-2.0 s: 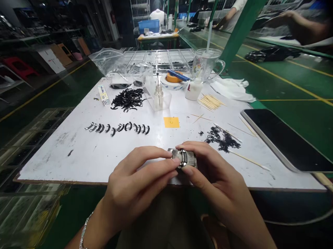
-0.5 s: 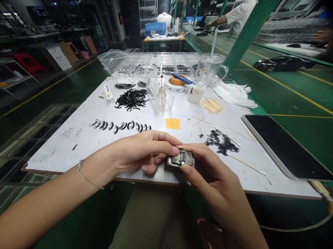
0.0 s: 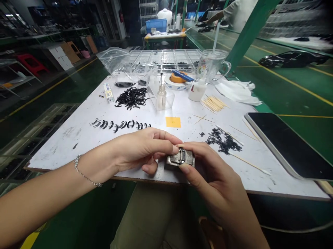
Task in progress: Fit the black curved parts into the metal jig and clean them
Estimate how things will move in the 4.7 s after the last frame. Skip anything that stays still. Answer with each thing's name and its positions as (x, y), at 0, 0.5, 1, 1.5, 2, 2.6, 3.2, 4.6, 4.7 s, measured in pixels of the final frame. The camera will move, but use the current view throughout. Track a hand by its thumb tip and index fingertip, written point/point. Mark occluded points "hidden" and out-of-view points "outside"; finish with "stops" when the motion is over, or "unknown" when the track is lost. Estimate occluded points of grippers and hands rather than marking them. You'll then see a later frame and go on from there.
thin metal needle applicator: (161, 82) (161, 82) (161, 82) (161, 82) (161, 82) (161, 82) (161, 82) (212, 160) (213, 160)
left hand: (180, 152)/(186, 149) (184, 151)/(186, 148) (186, 152)/(185, 148) (185, 154)/(184, 148) (182, 160)/(185, 151) (182, 173)/(181, 145) (180, 166)/(181, 148) (173, 166)/(164, 131) (173, 166)/(165, 131)
right hand: (181, 164)/(177, 149) (181, 163)/(178, 150) (181, 163)/(178, 149) (181, 163)/(177, 148) (181, 163)/(177, 148) (183, 164)/(181, 147) (196, 119)/(196, 111) (265, 156)/(239, 161) (259, 154)/(236, 160)

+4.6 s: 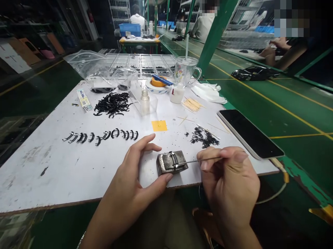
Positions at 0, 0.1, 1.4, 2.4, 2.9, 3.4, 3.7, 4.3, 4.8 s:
black curved part: (174, 160) (174, 160) (174, 159) (174, 159) (174, 159) (65, 132) (62, 135) hidden hidden
black curved part: hidden hidden hidden hidden hidden hidden hidden (117, 108) (128, 105)
thin metal needle applicator: (200, 160) (201, 160) (201, 151) (142, 90) stops
left hand: (166, 172)/(153, 138) (165, 172)/(153, 137) (167, 172)/(155, 138) (169, 172)/(164, 140) (177, 168)/(173, 153) (73, 137)/(77, 126) (64, 138)/(68, 131) (125, 114)/(120, 112) (133, 110)/(123, 110)
right hand: (239, 149)/(221, 156) (234, 148)/(219, 156) (242, 143)/(224, 148) (144, 81)/(150, 84) (150, 73)/(156, 72) (155, 67)/(162, 59) (155, 68)/(161, 59) (155, 75)/(157, 71) (147, 75)/(149, 73)

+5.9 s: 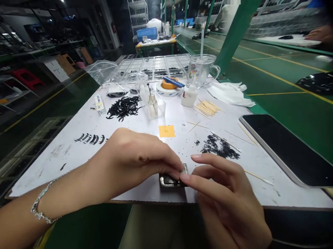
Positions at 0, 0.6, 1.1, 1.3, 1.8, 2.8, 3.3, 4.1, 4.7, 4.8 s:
wooden toothpick: (194, 127) (194, 127) (194, 127) (194, 127) (194, 127) hidden hidden (173, 123) (205, 140) (199, 155)
left hand: (178, 168)/(182, 174) (178, 170)/(178, 162) (180, 164)/(177, 167) (178, 164)/(174, 169) (181, 192)/(174, 167) (179, 190)/(169, 169) (177, 189)/(166, 170) (176, 188)/(169, 169) stops
right hand: (202, 184)/(183, 179) (201, 188)/(176, 181) (196, 190)/(176, 179) (189, 184)/(173, 178) (192, 187)/(175, 173) (204, 128)/(197, 128) (191, 123)/(190, 128) (172, 124)/(170, 124) (201, 136)/(204, 134) (203, 150)/(204, 149)

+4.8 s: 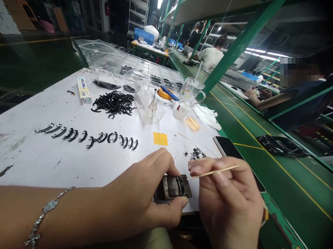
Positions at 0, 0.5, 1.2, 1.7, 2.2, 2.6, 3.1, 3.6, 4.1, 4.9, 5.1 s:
wooden toothpick: (214, 172) (206, 177) (205, 178) (208, 180) (179, 139) (172, 143) (188, 143) (216, 191) (211, 194) (212, 195) (216, 190)
right hand: (215, 166)/(221, 167) (207, 175)/(213, 175) (203, 176)/(212, 175) (207, 177)/(216, 176) (181, 142)/(181, 141) (173, 145)/(171, 147) (188, 144)/(192, 145) (217, 187)/(225, 187) (209, 191)/(220, 192) (207, 191)/(221, 194) (213, 186)/(224, 188)

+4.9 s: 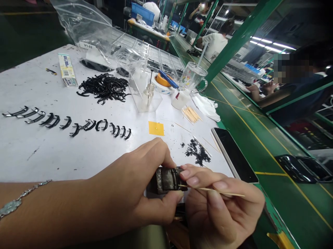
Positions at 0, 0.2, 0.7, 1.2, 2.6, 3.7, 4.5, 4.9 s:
wooden toothpick: (212, 191) (217, 185) hidden hidden (186, 127) stops
left hand: (174, 191)/(168, 173) (173, 191)/(167, 174) (172, 190)/(167, 173) (173, 188)/(167, 173) (212, 207)/(219, 179) (193, 186)/(190, 174) (198, 190)/(195, 168) (201, 188)/(194, 175)
right hand: (206, 184)/(223, 189) (212, 179)/(227, 183) (193, 126)/(189, 125) (190, 131)/(181, 124) (249, 159)/(228, 160) (225, 164)/(210, 166) (222, 165)/(209, 168) (211, 164)/(202, 169)

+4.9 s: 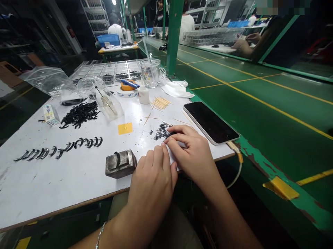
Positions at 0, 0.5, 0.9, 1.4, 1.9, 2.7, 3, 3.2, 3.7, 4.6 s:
left hand: (169, 161)/(166, 153) (170, 161)/(166, 151) (170, 160)/(166, 144) (171, 164)/(168, 152) (175, 162)/(166, 149) (173, 162)/(169, 151) (173, 163)/(170, 156) (173, 163)/(168, 149) (173, 164)/(167, 149) (174, 164)/(167, 146)

